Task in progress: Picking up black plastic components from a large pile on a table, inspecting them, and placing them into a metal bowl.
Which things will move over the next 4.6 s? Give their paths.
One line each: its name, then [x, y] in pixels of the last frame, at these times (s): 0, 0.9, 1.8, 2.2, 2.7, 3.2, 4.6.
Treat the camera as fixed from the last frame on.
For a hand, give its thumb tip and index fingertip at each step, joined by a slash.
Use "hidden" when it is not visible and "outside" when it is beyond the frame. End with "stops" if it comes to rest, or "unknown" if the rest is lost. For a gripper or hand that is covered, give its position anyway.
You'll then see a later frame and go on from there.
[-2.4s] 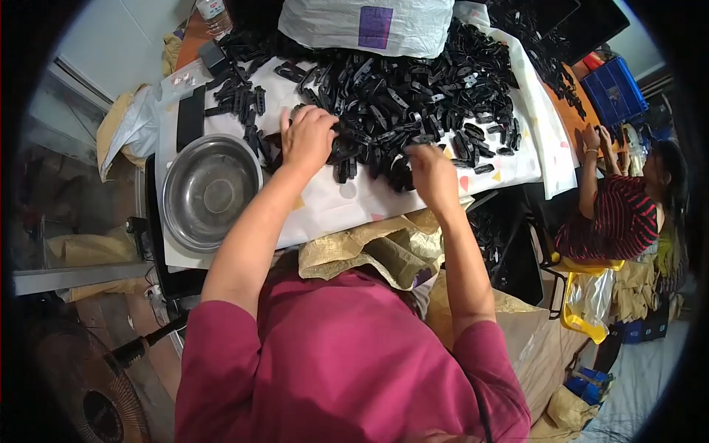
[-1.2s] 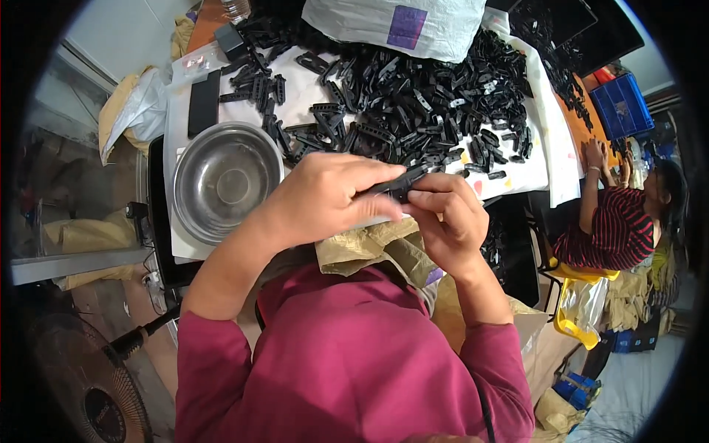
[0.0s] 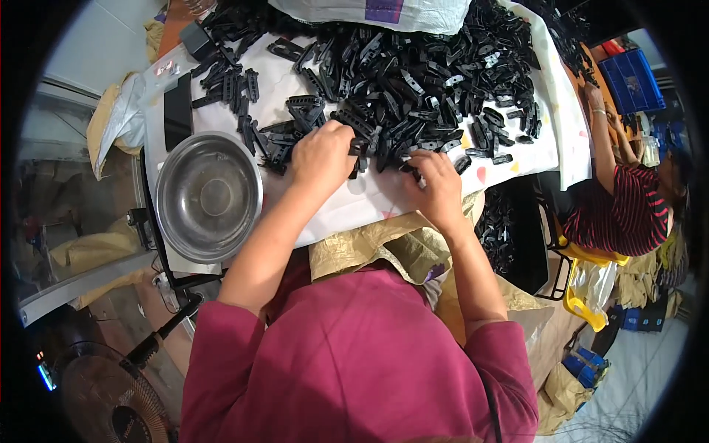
black plastic clip parts: [354, 146] [327, 157] [312, 163] [353, 162] [352, 167] [365, 196] hidden
black plastic clip: hidden [376, 156] [316, 139] hidden hidden hidden hidden
black plastic clip: hidden hidden hidden hidden [366, 146] [378, 155] hidden
left hand: [347, 149]/[347, 140] [345, 149]/[359, 138] [294, 132]/[301, 129] [344, 143]/[351, 138] [353, 131]/[350, 121] [342, 165]/[368, 142] [234, 161]/[226, 145]
right hand: [411, 172]/[415, 162] [387, 182]/[395, 167] [426, 185]/[430, 167] [432, 181]/[435, 167] [411, 175]/[409, 160] [383, 185]/[398, 169] [420, 177]/[425, 165]

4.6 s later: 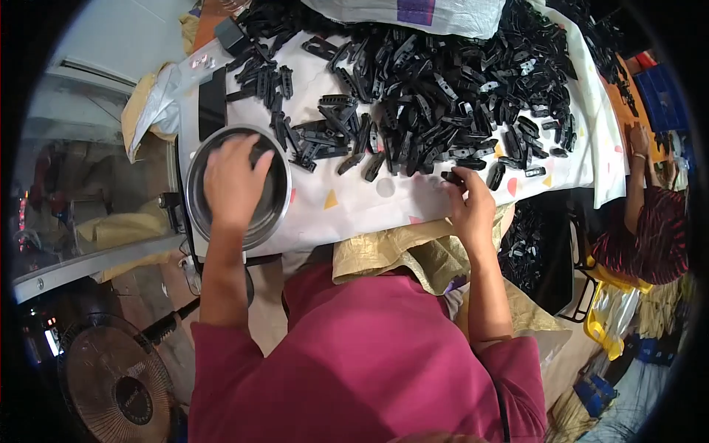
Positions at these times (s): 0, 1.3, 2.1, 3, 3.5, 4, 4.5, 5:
black plastic clip parts: hidden [404, 144] [398, 176] [337, 107] [394, 143] [415, 162] [394, 183] [265, 168]
small black plastic piece: [452, 177] [423, 168] [415, 185] hidden hidden hidden hidden hidden
small black plastic piece: hidden hidden hidden [468, 166] [441, 151] hidden hidden hidden
left hand: [264, 155]/[257, 139] [390, 151]/[374, 142] [390, 193]/[395, 160] [341, 123]/[327, 114] [406, 123]/[401, 135] [431, 164]/[421, 149] [397, 205]/[396, 170] [276, 174]/[269, 152]
right hand: [450, 184]/[455, 172] [428, 181]/[435, 150] [401, 197]/[428, 169] [465, 168]/[469, 167] [455, 167]/[455, 151] [433, 181]/[448, 170] [405, 204]/[424, 162] [477, 163]/[478, 146]

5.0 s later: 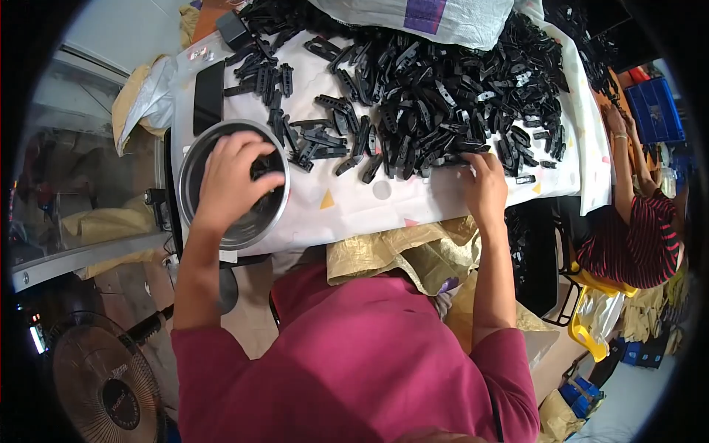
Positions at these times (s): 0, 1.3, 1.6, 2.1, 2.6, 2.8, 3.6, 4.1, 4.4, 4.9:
black plastic clip parts: hidden [411, 170] [414, 181] [320, 121] [329, 100] [332, 93] [389, 179] [305, 117] [330, 121] [348, 135]
small black plastic piece: hidden hidden hidden hidden [437, 179] [452, 168] [416, 185] hidden hidden hidden
small black plastic piece: hidden hidden hidden hidden hidden hidden hidden hidden [408, 172] [442, 169]
left hand: [272, 173]/[266, 151] [380, 178]/[400, 149] [403, 209]/[410, 172] [325, 113]/[335, 95] [326, 104]/[333, 93] [355, 101]/[348, 93] [414, 204]/[407, 164] [296, 91]/[301, 90] [330, 128]/[327, 115] [307, 138]/[310, 127]
right hand: [469, 168]/[471, 152] [417, 197]/[430, 181] [413, 205]/[433, 185] [428, 184]/[441, 164] [444, 188]/[446, 167] [447, 176]/[445, 157] [415, 196]/[435, 176] [421, 180]/[433, 157] [408, 181]/[421, 173] [436, 174]/[446, 169]

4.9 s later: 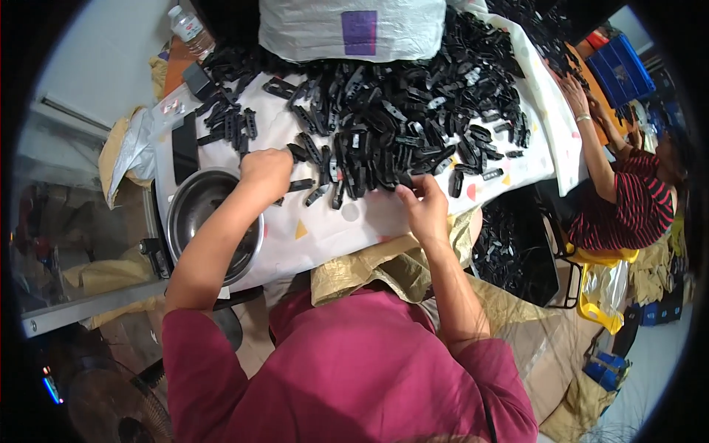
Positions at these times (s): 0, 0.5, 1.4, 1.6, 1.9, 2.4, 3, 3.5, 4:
black plastic clip parts: [309, 168] [331, 185] [331, 219] [241, 212] hidden hidden hidden hidden hidden
small black plastic piece: [408, 183] [388, 190] hidden hidden hidden hidden hidden hidden hidden
black plastic clip parts: hidden hidden hidden hidden hidden [307, 157] [345, 195] [297, 142] [294, 153]
small black plastic piece: hidden hidden hidden hidden hidden [369, 186] [348, 203] hidden hidden
left hand: [278, 175]/[280, 164] [370, 175]/[367, 171] [338, 244]/[330, 213] [245, 224]/[237, 206] [272, 194]/[272, 187] [315, 162]/[313, 152] [353, 227]/[352, 179] [293, 153]/[290, 142] [312, 165]/[301, 167]
right hand: [403, 189]/[412, 182] [405, 191]/[411, 174] [356, 231]/[367, 160] [400, 172]/[403, 159] [364, 185]/[365, 169] [371, 197]/[375, 187] [364, 212]/[367, 196] [384, 200]/[394, 181] [386, 193]/[393, 184]

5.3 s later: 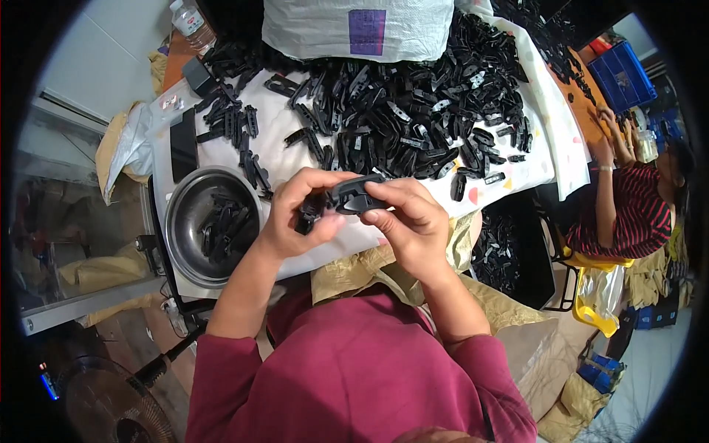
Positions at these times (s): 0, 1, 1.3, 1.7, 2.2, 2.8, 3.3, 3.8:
black plastic clip parts: [332, 199] [278, 197] [314, 150] [329, 155] [361, 165] [383, 183] [329, 195] hidden
small black plastic piece: hidden hidden [381, 190] [385, 195] [410, 172] [405, 190] hidden hidden
left hand: [344, 216]/[340, 189] [268, 189]/[273, 180] [320, 158]/[312, 155] [321, 163]/[310, 161] [370, 140]/[371, 130] [393, 208]/[390, 168] [327, 209]/[322, 175] [325, 161]/[316, 161]
right hand: [369, 217]/[367, 192] [381, 198]/[392, 172] [385, 200]/[392, 191] [388, 202]/[392, 193] [400, 196]/[400, 181] [403, 204]/[421, 179] [378, 204]/[392, 176] [387, 189]/[392, 181]

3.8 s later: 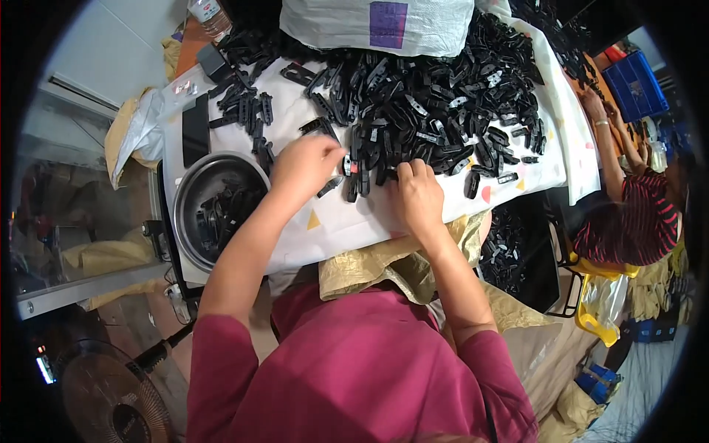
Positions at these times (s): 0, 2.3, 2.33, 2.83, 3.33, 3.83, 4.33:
black plastic clip parts: hidden [319, 140] [320, 141] [351, 170] [361, 184] [321, 109] [306, 107]
left hand: [339, 152]/[330, 151] [331, 125]/[330, 128] [331, 125]/[332, 130] [363, 160]/[361, 159] [361, 205]/[363, 170] [310, 117]/[323, 99] [311, 114]/[307, 104]
right hand: [400, 182]/[405, 175] [384, 181]/[378, 172] [386, 179]/[381, 169] [385, 190]/[378, 176] [389, 190]/[391, 171] [380, 188]/[373, 172] [359, 196]/[349, 179]

